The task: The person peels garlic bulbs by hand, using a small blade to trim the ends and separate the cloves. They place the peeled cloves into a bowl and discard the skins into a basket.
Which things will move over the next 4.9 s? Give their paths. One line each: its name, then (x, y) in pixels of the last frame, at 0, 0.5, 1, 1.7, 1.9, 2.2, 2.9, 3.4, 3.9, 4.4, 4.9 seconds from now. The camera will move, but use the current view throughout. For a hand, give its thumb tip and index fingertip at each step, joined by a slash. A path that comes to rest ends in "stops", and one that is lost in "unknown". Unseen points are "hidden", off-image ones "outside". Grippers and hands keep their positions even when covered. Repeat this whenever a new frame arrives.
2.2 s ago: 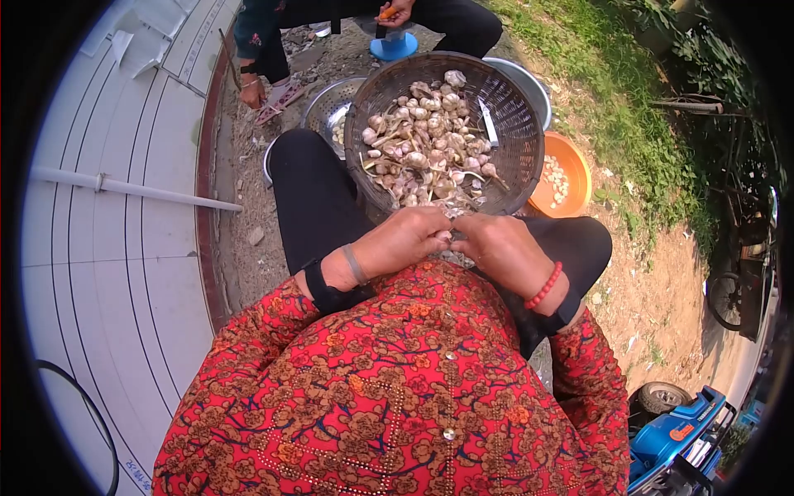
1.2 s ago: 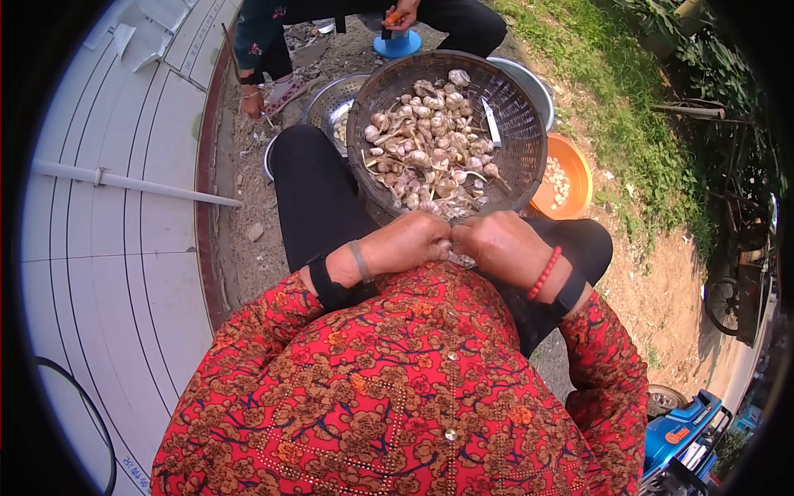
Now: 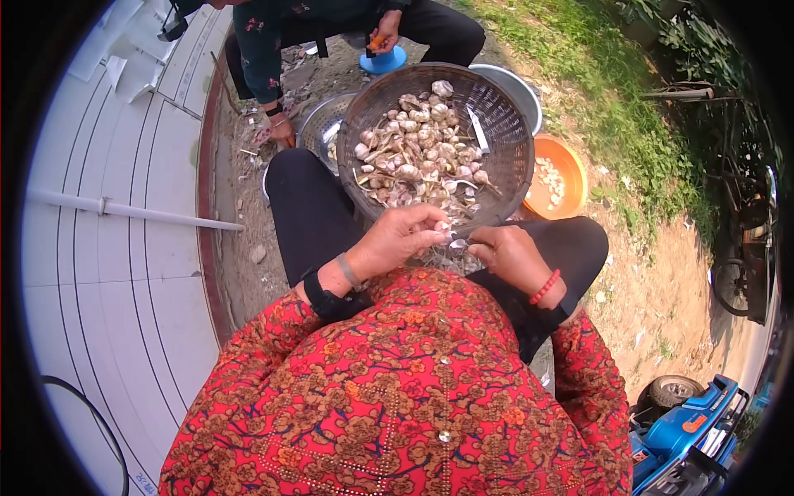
small metal blade: (460, 243) (454, 222) (455, 218) (461, 218) (466, 214) hidden hidden hidden hidden hidden (466, 221)
left hand: (443, 237)/(448, 228) (440, 243)/(441, 229) (441, 234)/(439, 222) (442, 218)/(445, 207) (441, 222)/(441, 211) (444, 229)/(443, 216) (448, 241)/(446, 225) (445, 236)/(449, 222) (443, 239)/(445, 232) (449, 245)/(450, 236) (441, 222)/(443, 213)
right hand: (473, 248)/(474, 238) (457, 241)/(455, 235) (458, 234)/(455, 230) (472, 224)/(469, 221) (473, 223)/(471, 218) (460, 230)/(454, 226) (469, 230)/(463, 237) (465, 239)/(460, 232) (462, 242)/(463, 239) (463, 239)/(461, 240) (477, 223)/(471, 210)

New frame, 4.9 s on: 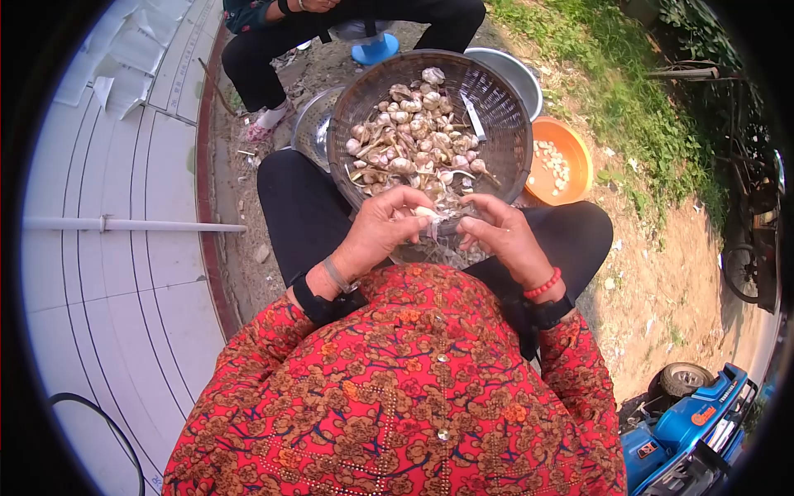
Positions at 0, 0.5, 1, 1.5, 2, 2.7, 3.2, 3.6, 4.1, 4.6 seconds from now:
garlic clove: (427, 215) (432, 223) (428, 217) (436, 217) (443, 210) (426, 211) (431, 213) (409, 200) (419, 210) (427, 211)
small metal blade: (457, 218) (446, 204) (449, 197) (457, 194) (464, 187) (453, 189) (452, 188) (461, 221) (447, 218) (458, 216)
left hand: (428, 221)/(430, 211) (432, 231)/(434, 219) (426, 221)/(430, 211) (432, 215)/(438, 210) (436, 212)/(440, 205) (413, 200)/(432, 204) (420, 209)/(426, 211) (401, 199)/(410, 192) (418, 213)/(423, 203) (425, 217)/(429, 206)
right hand: (467, 220)/(462, 206) (443, 223)/(439, 198) (443, 217)/(441, 191) (447, 217)/(448, 182) (454, 212)/(456, 176) (440, 213)/(439, 175) (440, 209)/(438, 175) (463, 233)/(456, 215) (462, 242)/(448, 224) (461, 235)/(452, 216)

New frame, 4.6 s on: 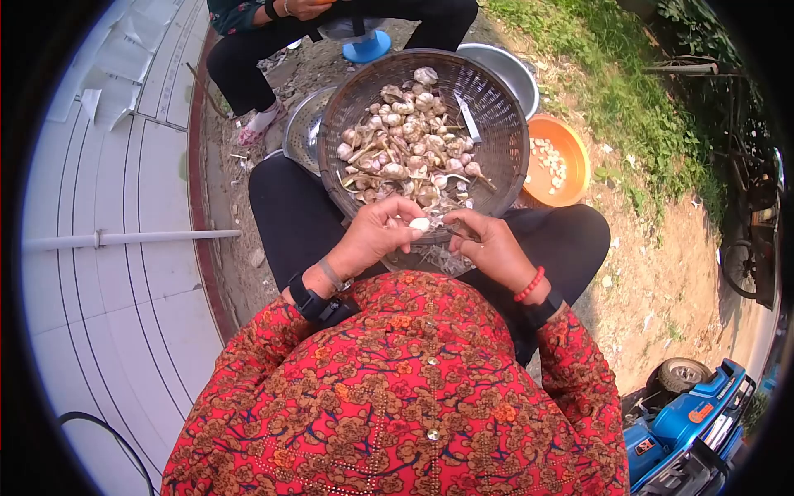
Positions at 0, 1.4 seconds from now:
small metal blade: (452, 228) (572, 182)
left hand: (418, 231)/(422, 219) (393, 200)/(402, 188)
right hand: (455, 248)/(446, 227) (572, 162)/(569, 160)

